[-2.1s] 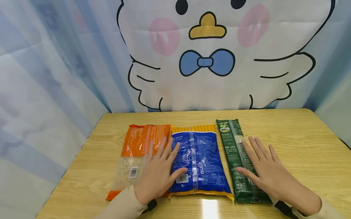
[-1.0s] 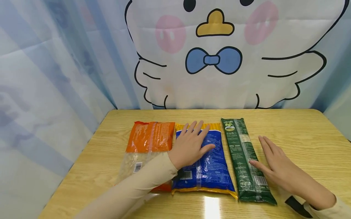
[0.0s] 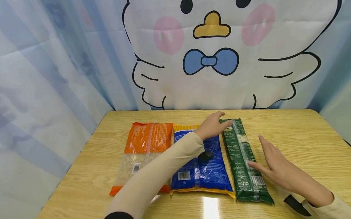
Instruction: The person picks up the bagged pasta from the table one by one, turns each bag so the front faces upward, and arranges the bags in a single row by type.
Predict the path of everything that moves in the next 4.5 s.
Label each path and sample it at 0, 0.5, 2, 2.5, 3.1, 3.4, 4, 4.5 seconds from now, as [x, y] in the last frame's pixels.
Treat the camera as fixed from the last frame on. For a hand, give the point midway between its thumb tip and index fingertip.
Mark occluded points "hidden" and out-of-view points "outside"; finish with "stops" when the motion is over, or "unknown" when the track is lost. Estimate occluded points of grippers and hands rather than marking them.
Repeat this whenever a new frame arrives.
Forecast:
green spaghetti bag: [243, 158] [243, 158] [246, 159] [247, 159] [247, 160] [248, 158] [247, 153] [248, 153]
left hand: [229, 118] [229, 114] [234, 128] [236, 130] [237, 131] [238, 128] [239, 122] [237, 123]

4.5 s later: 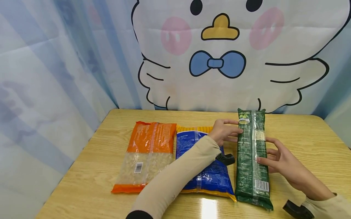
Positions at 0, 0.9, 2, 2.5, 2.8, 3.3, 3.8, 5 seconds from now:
green spaghetti bag: [253, 157] [247, 157] [247, 150] [247, 147] [248, 147] [250, 146] [254, 147] [251, 145]
right hand: [260, 146] [249, 143] [254, 143] [255, 140] [254, 139] [257, 138] [258, 139] [260, 139]

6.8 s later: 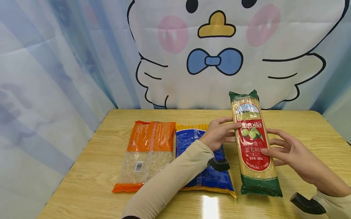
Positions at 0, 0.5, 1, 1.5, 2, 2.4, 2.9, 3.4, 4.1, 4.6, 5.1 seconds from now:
green spaghetti bag: [253, 142] [258, 146] [264, 148] [268, 151] [271, 155] stops
left hand: [239, 120] [244, 125] [249, 128] [254, 132] [260, 137] [256, 135] [248, 134] [229, 128] [197, 123] [181, 125] [175, 128]
right hand: [263, 138] [266, 141] [270, 143] [275, 146] [279, 150] [282, 151] [275, 145] [258, 143] [238, 142] [231, 146] [225, 151]

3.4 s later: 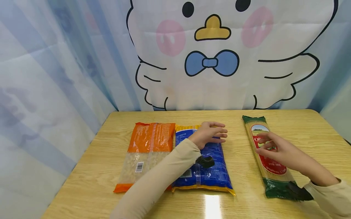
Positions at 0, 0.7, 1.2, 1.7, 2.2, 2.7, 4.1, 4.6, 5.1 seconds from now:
blue and yellow orecchiette bag: [202, 158] [202, 158] [202, 158] [202, 158] [202, 158] [202, 158] [203, 157] [207, 152] [217, 149]
left hand: [226, 127] [196, 123] [180, 125] [174, 128] [179, 131] [181, 134] [181, 131] [182, 126] [189, 123]
right hand: [256, 142] [236, 141] [229, 145] [223, 150] [222, 149] [221, 151] [224, 147] [227, 137] [230, 131]

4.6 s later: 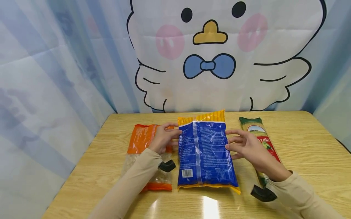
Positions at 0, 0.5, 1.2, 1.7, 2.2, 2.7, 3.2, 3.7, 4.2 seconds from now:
blue and yellow orecchiette bag: [206, 152] [216, 149] [220, 156] [216, 160] [217, 153] [211, 141] [207, 137] [205, 132] [204, 136]
left hand: [181, 127] [188, 124] [221, 122] [222, 124] [218, 115] [208, 105] [202, 102] [186, 102] [182, 109]
right hand: [225, 138] [228, 132] [220, 133] [216, 138] [227, 131] [224, 132] [213, 137] [220, 137] [225, 140]

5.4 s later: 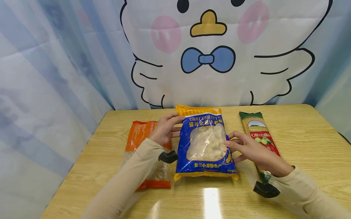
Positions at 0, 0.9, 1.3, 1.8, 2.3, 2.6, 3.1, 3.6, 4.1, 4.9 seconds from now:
blue and yellow orecchiette bag: [205, 142] [220, 141] [222, 141] stops
left hand: [184, 115] [199, 115] [201, 117] [195, 119] [188, 118] [180, 119] [156, 124] [137, 127] [130, 129] [133, 134]
right hand: [225, 141] [239, 138] [241, 138] [241, 140] [240, 130] [232, 129] [207, 140] [190, 144] [179, 151] [169, 159]

